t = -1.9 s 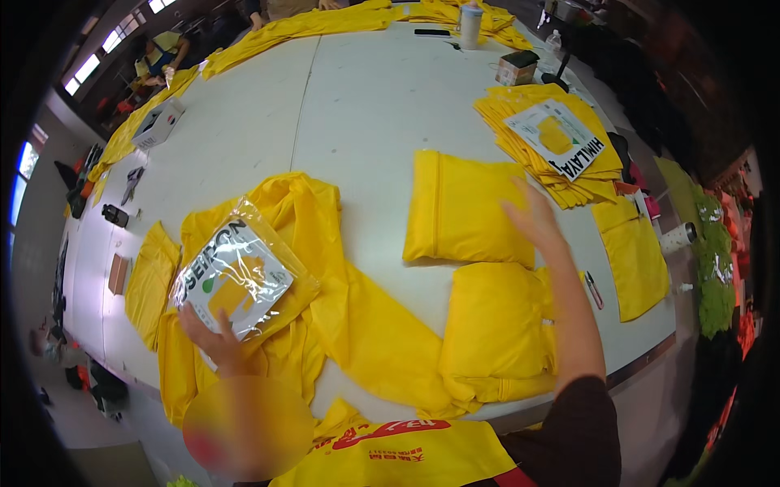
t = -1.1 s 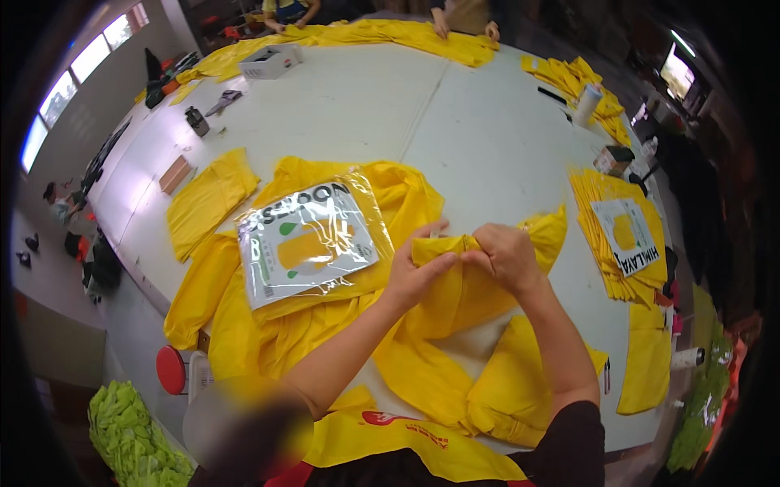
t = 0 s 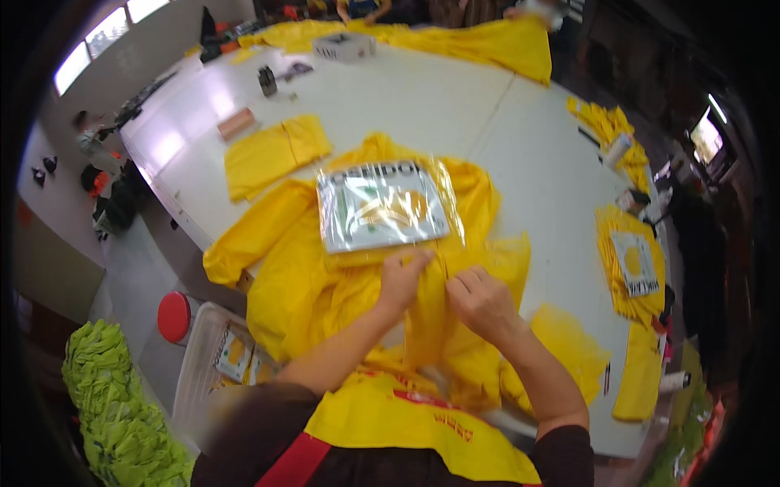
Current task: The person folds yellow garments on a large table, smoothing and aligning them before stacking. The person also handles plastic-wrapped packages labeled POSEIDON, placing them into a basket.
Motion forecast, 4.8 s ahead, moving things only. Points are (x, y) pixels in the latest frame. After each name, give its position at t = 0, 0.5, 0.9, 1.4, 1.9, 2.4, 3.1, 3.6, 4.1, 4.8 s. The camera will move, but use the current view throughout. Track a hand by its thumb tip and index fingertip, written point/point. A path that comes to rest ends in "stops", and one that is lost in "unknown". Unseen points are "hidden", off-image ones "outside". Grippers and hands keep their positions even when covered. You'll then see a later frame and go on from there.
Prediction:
clear and yellow POSEIDON bag: (466, 304) (457, 289) (472, 287) (502, 286) (484, 289) (500, 279) (498, 294) (503, 305) (501, 316) (505, 358)
folded yellow garment with white tag: hidden hidden hidden (474, 360) (477, 357) (482, 351) (526, 333) (480, 346) (487, 363) (513, 393)
left hand: (427, 255)/(429, 261) (407, 246)/(418, 249) (413, 269)/(432, 263) (476, 305)/(490, 307) (459, 348)/(462, 337) (466, 342)/(470, 326) (416, 342)/(417, 337) (448, 306)/(451, 301) (464, 323)/(465, 327) (466, 241)/(481, 251)
right hand: (459, 292)/(463, 296) (440, 348)/(442, 343) (429, 347)/(464, 315) (498, 340)/(516, 319) (483, 342)/(518, 326) (492, 337)/(498, 329) (527, 322)/(533, 311) (517, 347)/(516, 339) (517, 364)/(504, 347) (546, 395)/(552, 373)

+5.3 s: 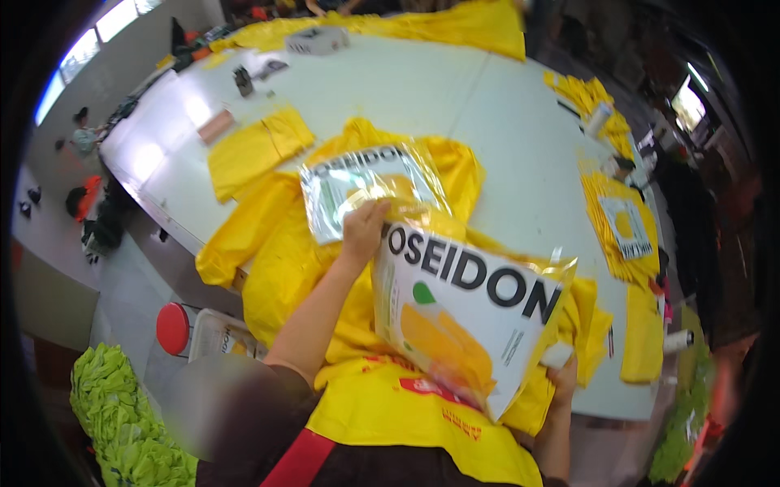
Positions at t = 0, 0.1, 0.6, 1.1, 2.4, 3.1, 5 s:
clear and yellow POSEIDON bag: (469, 314) (465, 303) (448, 286) (432, 263) (333, 177) (368, 196) (211, 86)
folded yellow garment with white tag: (542, 384) (542, 363) (528, 353) (533, 340) (560, 325) (542, 315) (555, 311)
left hand: (389, 207)/(384, 221) (391, 199)/(388, 213) (362, 249)/(358, 263) (351, 223)/(356, 238) (278, 182)/(288, 181) (310, 198)/(302, 200) (238, 146)/(243, 146)
right hand: (542, 367)/(552, 342) (540, 355)/(551, 334) (539, 342)/(551, 321) (554, 344)/(562, 325) (575, 327)/(576, 321) (585, 340)/(584, 337) (366, 298)/(375, 278)

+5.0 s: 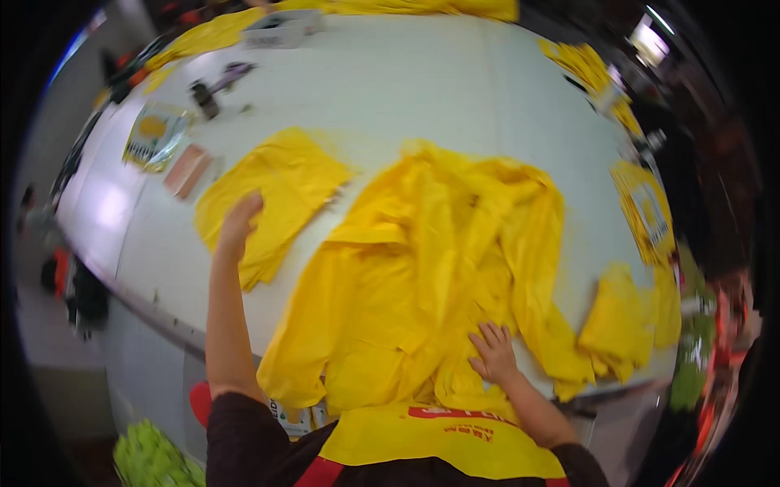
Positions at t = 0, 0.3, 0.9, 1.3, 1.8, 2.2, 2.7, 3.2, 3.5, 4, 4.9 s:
folded yellow garment with white tag: (619, 317) (619, 317) (619, 317) (619, 317) (619, 317) (618, 324) (544, 332) (506, 353) (506, 354) (515, 346) (551, 336)
loose yellow rain jacket: (420, 280) (433, 283) (451, 272) (494, 250) (547, 125) (526, 163) stops
left hand: (247, 207)/(249, 201) (313, 319)/(306, 296) (468, 373)/(457, 350) (656, 266)/(655, 235) (633, 168)/(644, 144) (602, 314)/(591, 303) (512, 341)/(488, 308) (469, 397)/(486, 382) (466, 388)/(486, 376) (495, 375)/(504, 367) (323, 197)/(321, 194)
right hand: (471, 357)/(474, 334) (500, 357)/(512, 332) (475, 412)/(454, 377) (627, 346)/(634, 264) (592, 316)/(602, 287) (637, 341)/(638, 339) (572, 359)/(577, 339) (529, 346)/(536, 321) (527, 346)/(535, 317) (536, 339)/(528, 321) (551, 350)/(557, 326)

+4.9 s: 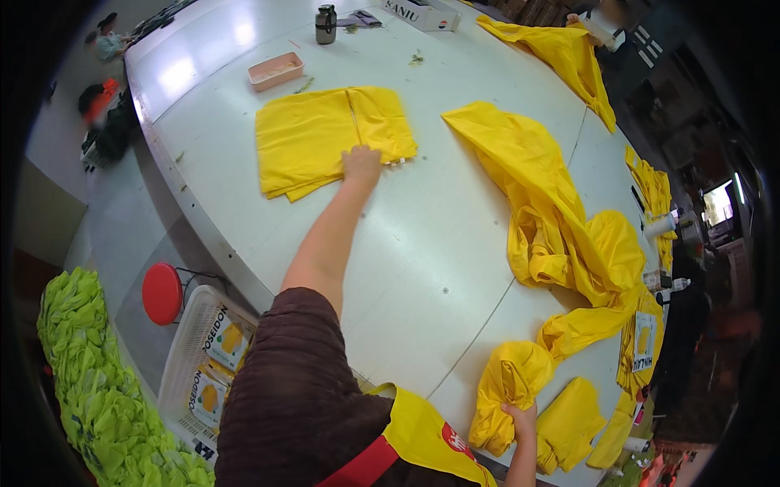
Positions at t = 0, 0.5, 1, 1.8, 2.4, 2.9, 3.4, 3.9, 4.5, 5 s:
folded yellow garment with white tag: (509, 392) (512, 396) (524, 424) (457, 425) (477, 433) (515, 462) (519, 457) (488, 450) (521, 421) (498, 403)
clear and yellow POSEIDON bag: (331, 136) (425, 305) (436, 332) (452, 327) (468, 346) (525, 356) (518, 357) (500, 357) (519, 360) (503, 352)
left hand: (378, 160)/(377, 156) (413, 375)/(414, 366) (428, 367)/(431, 361) (434, 353)/(434, 344) (434, 400)/(441, 397) (438, 412)/(452, 389) (439, 423)/(444, 415) (413, 412)/(416, 401) (463, 402)/(450, 409) (452, 395)/(446, 392)
right hand: (504, 405)/(518, 387) (507, 405)/(519, 386) (520, 420)/(527, 400) (463, 411)/(461, 385) (471, 399)/(475, 383) (506, 393)/(498, 378) (510, 386)/(508, 372) (518, 382)/(514, 364) (540, 348)/(543, 332) (476, 397)/(488, 363)

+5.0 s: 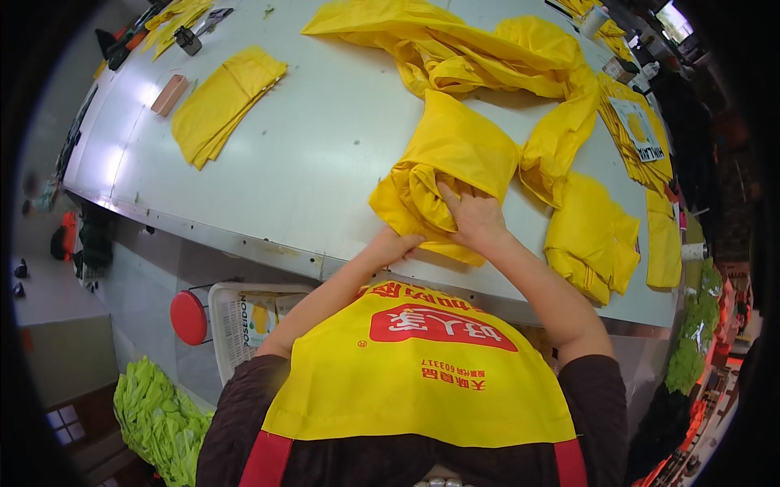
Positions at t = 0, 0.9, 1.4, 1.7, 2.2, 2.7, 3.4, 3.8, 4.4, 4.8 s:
folded yellow garment with white tag: (429, 198) (423, 196) (416, 212) (424, 220) (436, 232) hidden hidden hidden hidden hidden
clear and yellow POSEIDON bag: (451, 170) (447, 174) (452, 179) (437, 181) (435, 187) (436, 187) (438, 184) (440, 181) (432, 189) (420, 181)
left hand: (426, 240)/(423, 242) (400, 228)/(399, 217) (403, 237)/(400, 226) (405, 260)/(405, 247) (434, 272)/(420, 255) (465, 263)/(464, 257) (459, 228)/(457, 221) (460, 231)/(456, 224) (484, 227)/(487, 222) (490, 201)/(487, 196)
right hand: (450, 230)/(438, 186) (453, 223)/(425, 175) (421, 228)/(420, 207) (409, 238)/(405, 226) (452, 243)/(451, 240) (471, 247)/(475, 242) (504, 233)/(507, 225) (504, 228)/(505, 229) (488, 242)/(492, 242) (488, 205)/(491, 207)

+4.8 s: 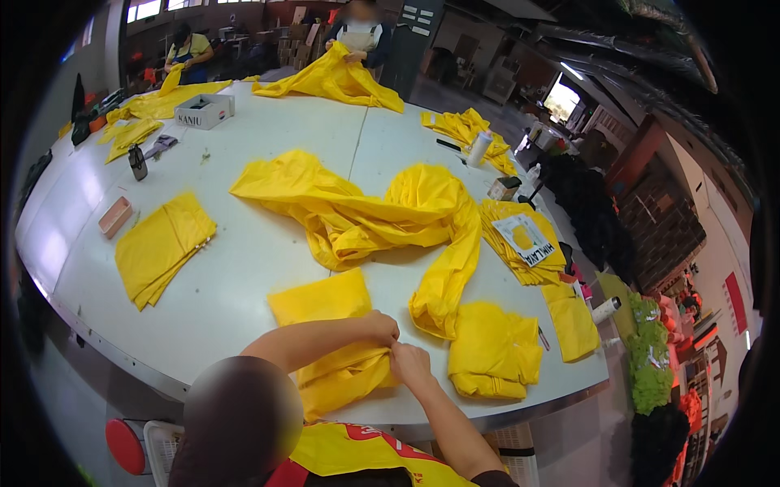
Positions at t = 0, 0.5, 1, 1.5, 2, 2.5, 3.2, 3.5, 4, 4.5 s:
clear and yellow POSEIDON bag: (331, 341) (302, 335) (306, 336) (238, 438) outside outside hidden hidden hidden hidden
folded yellow garment: (495, 351) (495, 351) (495, 351) (495, 351) (495, 351) (495, 351) (495, 351) (495, 351) (471, 355) (389, 389)
left hand: (392, 348)/(390, 345) (351, 304)/(344, 292) (335, 376)/(304, 338) (281, 479)/(234, 442) outside outside (295, 475)/(294, 469) (306, 463)/(305, 459) (362, 427)/(359, 407) (358, 424)/(367, 406)
right hand: (390, 353)/(394, 354) (336, 395)/(339, 390) (351, 343)/(352, 330) (311, 375)/(305, 351) (248, 473)/(237, 449) (312, 469)/(309, 452) (393, 458)/(394, 443) (487, 404)/(497, 376) (463, 388)/(458, 372) (385, 396)/(388, 372)

